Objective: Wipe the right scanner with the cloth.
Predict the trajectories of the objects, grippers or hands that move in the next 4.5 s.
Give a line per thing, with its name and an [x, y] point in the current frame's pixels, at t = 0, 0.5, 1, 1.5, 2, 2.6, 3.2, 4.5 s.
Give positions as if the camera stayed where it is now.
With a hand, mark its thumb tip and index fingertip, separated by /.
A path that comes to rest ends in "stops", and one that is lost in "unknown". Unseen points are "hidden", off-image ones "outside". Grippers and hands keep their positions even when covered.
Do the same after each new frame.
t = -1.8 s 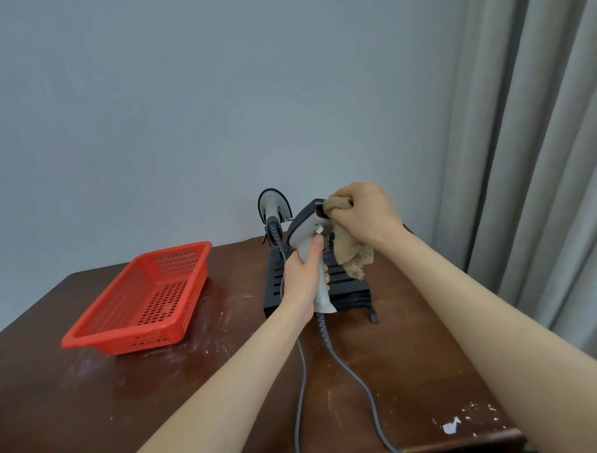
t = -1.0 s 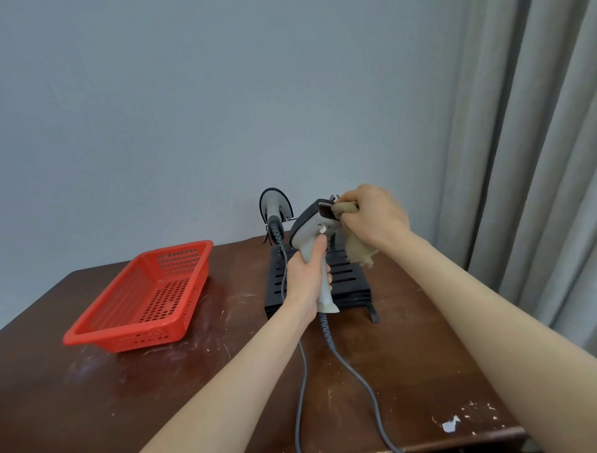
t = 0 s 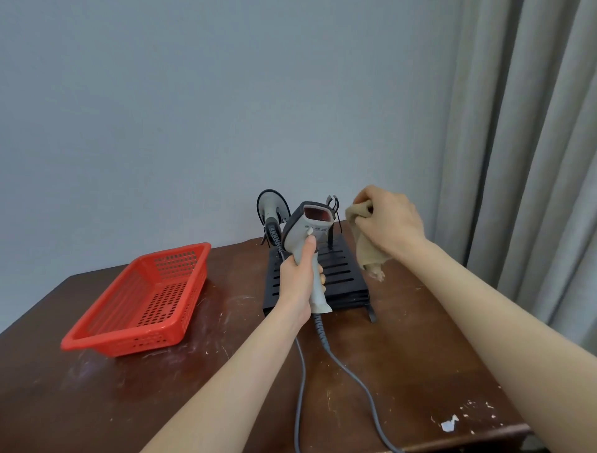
beige frayed cloth: [368, 249] [350, 249] [351, 247] [381, 252] [337, 240] [356, 249] stops
right hand: [363, 210]/[357, 200] [344, 216]/[326, 216] [344, 215]/[330, 219] [368, 208]/[362, 201] [326, 210]/[311, 204] [349, 213]/[335, 224] [334, 207]/[329, 214] [332, 200]/[334, 200]

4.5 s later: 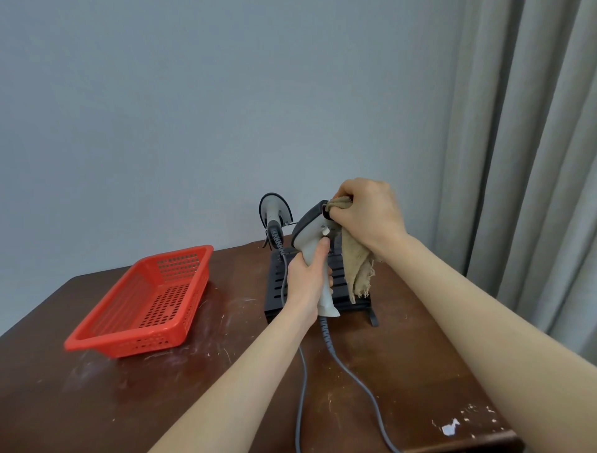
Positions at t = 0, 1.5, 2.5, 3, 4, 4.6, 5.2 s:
beige frayed cloth: [355, 256] [368, 266] [371, 262] [369, 257] [366, 263] stops
right hand: [334, 204]/[336, 204] [352, 206]/[347, 203] [346, 213]/[340, 209] [356, 208]/[352, 207] [370, 217]/[356, 206] [349, 215]/[347, 218] [340, 220]/[330, 221]

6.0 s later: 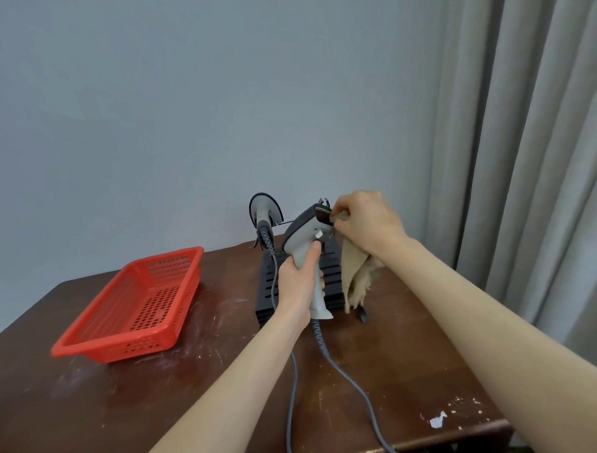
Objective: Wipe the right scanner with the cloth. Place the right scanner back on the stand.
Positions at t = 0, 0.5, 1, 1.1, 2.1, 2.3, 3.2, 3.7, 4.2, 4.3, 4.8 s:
grey corded barcode scanner: [300, 250] [300, 252] [300, 251] [300, 251] [309, 220] [313, 200] [328, 172] [328, 174] [315, 183] [314, 186] [312, 191]
beige frayed cloth: [356, 266] [358, 263] [363, 265] [358, 267] [386, 310] stops
left hand: [317, 242]/[319, 259] [316, 244]/[317, 258] [316, 243]/[318, 259] [317, 242]/[319, 259] [323, 225]/[323, 223] [319, 213]/[323, 203] [321, 221]/[302, 204] [324, 233]/[309, 229] [324, 231]/[312, 233] stops
right hand: [338, 213]/[330, 211] [344, 218]/[331, 223] [339, 210]/[330, 210] [335, 216]/[325, 216] [369, 243]/[366, 237] [336, 201]/[332, 224] [338, 181]/[329, 201] [333, 187]/[334, 204] [319, 194]/[325, 209] [319, 196]/[326, 211] [314, 202]/[317, 200]

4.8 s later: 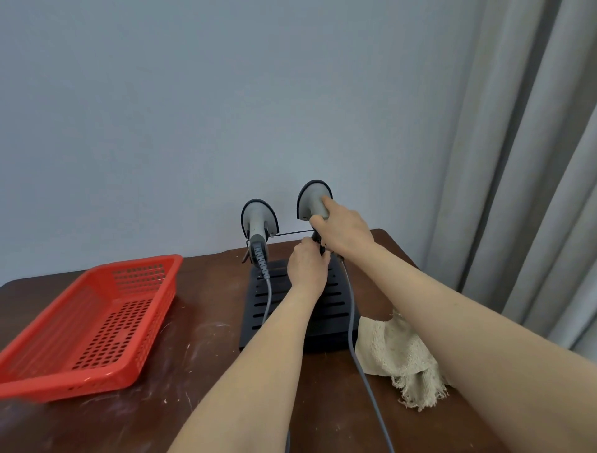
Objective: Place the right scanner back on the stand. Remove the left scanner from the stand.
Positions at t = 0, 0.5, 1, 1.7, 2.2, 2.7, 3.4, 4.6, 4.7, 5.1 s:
grey corded barcode scanner: [318, 206] [321, 215] [325, 215] [328, 219] stops
grey corded barcode scanner: [257, 225] [257, 225] [257, 225] [257, 225] [255, 224] [254, 212] [283, 211] [339, 264] [339, 267] [322, 274]
left hand: [322, 249]/[312, 250] [324, 250]/[312, 250] [306, 239]/[304, 229] [267, 267]/[235, 246] [265, 261]/[256, 261] [267, 260]/[257, 264] [259, 213]/[283, 234] [288, 257]/[276, 269] [255, 242]/[247, 251] [267, 249]/[272, 255]
right hand: [318, 218]/[321, 215] [321, 226]/[325, 232] [328, 216]/[334, 221] [256, 223]/[276, 228] [243, 234]/[258, 233] [246, 218]/[260, 202] [278, 219]/[287, 196] [323, 259]/[310, 273] [321, 268]/[316, 278] [301, 292]/[304, 297]

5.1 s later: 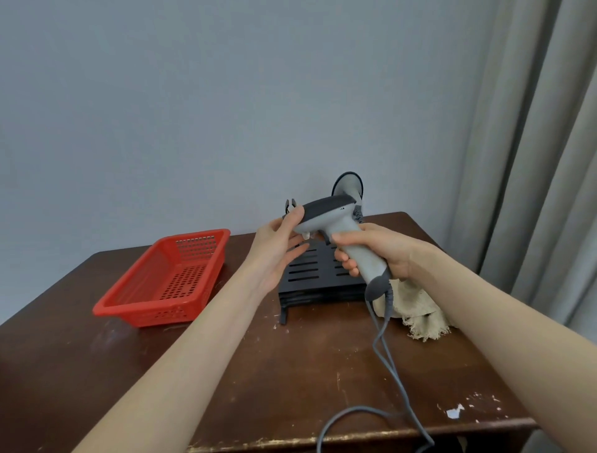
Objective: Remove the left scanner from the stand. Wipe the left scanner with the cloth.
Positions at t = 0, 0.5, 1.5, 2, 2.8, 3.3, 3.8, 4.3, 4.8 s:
grey corded barcode scanner: [344, 229] [343, 236] [339, 243] [338, 242] [336, 240] [336, 239] [335, 219] [333, 216] [318, 220]
left hand: [301, 210]/[305, 217] [264, 214]/[281, 221] [230, 223]/[257, 232] [230, 222]/[257, 234] [228, 221]/[259, 234] [225, 220]/[262, 235] [244, 222]/[277, 235] [359, 214]/[351, 225] [333, 222]/[332, 225]
right hand: [327, 239]/[330, 245] [323, 235]/[323, 252] [316, 248]/[326, 263] [313, 248]/[311, 264] [310, 250]/[322, 261] [310, 248]/[317, 261] [318, 204]/[309, 231] [348, 171]/[306, 221] [396, 279]/[409, 271]

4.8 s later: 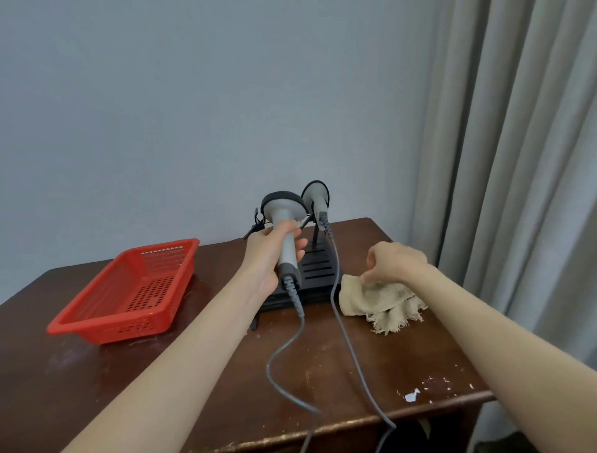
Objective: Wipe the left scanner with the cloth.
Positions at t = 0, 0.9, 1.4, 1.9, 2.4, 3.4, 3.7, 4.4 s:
grey corded barcode scanner: [285, 225] [288, 214] [275, 218] [280, 224] [279, 237] [277, 238] [274, 233] [285, 234]
beige frayed cloth: [382, 300] [318, 221] [304, 230] [309, 232] [318, 253] [317, 263] [316, 267] [316, 254]
left hand: [299, 226]/[298, 230] [301, 211]/[305, 221] [286, 214]/[293, 225] [290, 223]/[294, 232] [271, 227]/[289, 235] [276, 240]/[287, 242] [272, 237]/[286, 238] [297, 256]/[300, 233]
right hand: [359, 278]/[371, 271] [312, 208]/[318, 205] [294, 218]/[296, 217] [301, 214]/[288, 204] [300, 232]/[281, 229] [295, 243]/[279, 243] [292, 257]/[277, 253] [296, 230]/[278, 227]

